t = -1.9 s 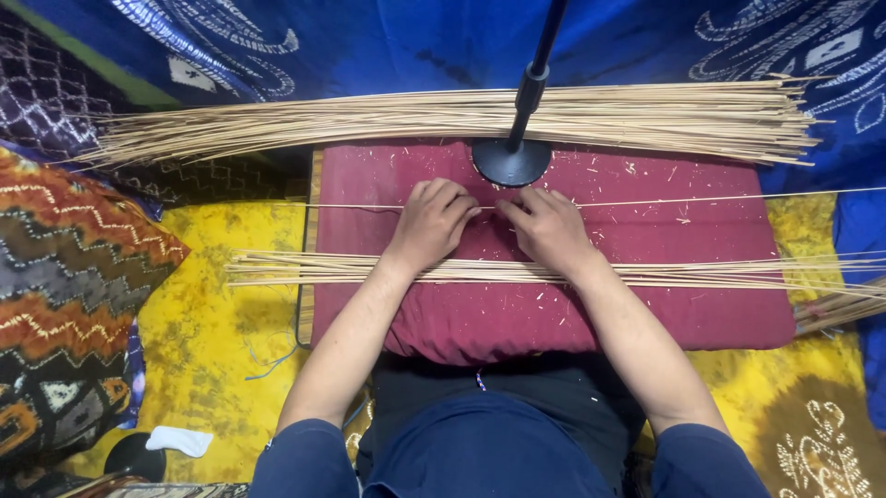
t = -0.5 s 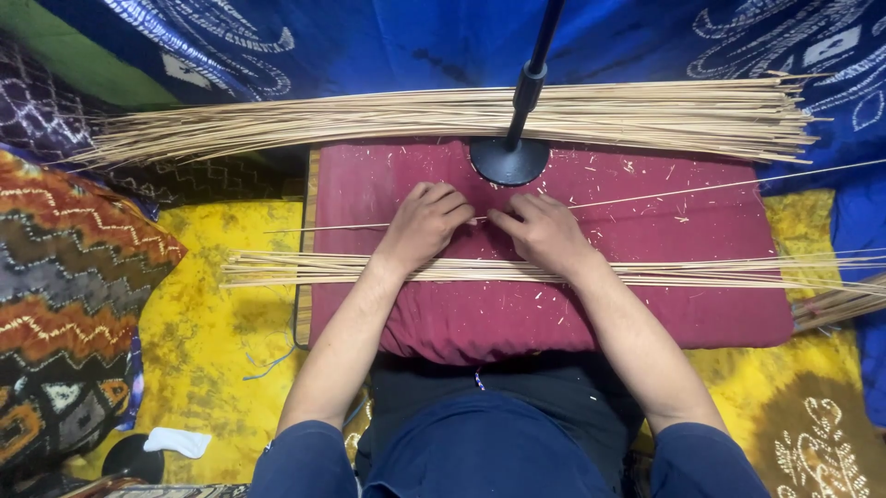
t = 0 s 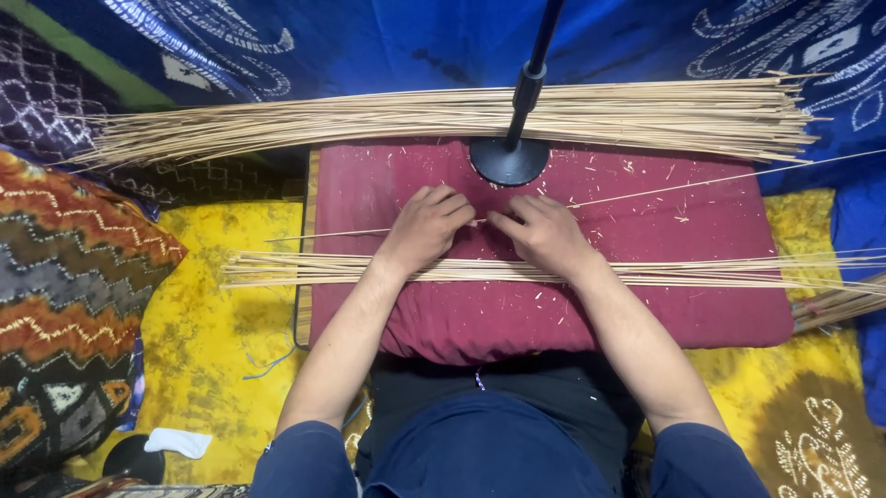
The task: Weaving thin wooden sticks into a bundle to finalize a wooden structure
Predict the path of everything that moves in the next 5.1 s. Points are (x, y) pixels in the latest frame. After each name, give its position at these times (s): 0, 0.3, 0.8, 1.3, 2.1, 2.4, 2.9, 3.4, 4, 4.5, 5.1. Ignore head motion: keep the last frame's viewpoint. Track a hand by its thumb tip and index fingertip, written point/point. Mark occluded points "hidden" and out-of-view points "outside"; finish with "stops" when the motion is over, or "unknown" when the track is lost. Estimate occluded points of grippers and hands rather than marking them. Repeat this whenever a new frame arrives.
left hand: (465, 214)/(468, 221) (463, 213)/(468, 220) (461, 206)/(462, 209) (469, 213)/(468, 209) (470, 214)/(466, 214) (466, 212)/(461, 213) (476, 228)/(482, 223) (478, 222)/(476, 217) (475, 222)/(471, 219) (466, 228)/(473, 218) (464, 229)/(475, 220)
right hand: (514, 217)/(493, 217) (513, 215)/(494, 215) (516, 214)/(493, 213) (518, 208)/(501, 210) (515, 217)/(495, 216) (517, 209)/(507, 206) (494, 221)/(495, 218) (499, 218)/(500, 216) (503, 215)/(502, 210) stops

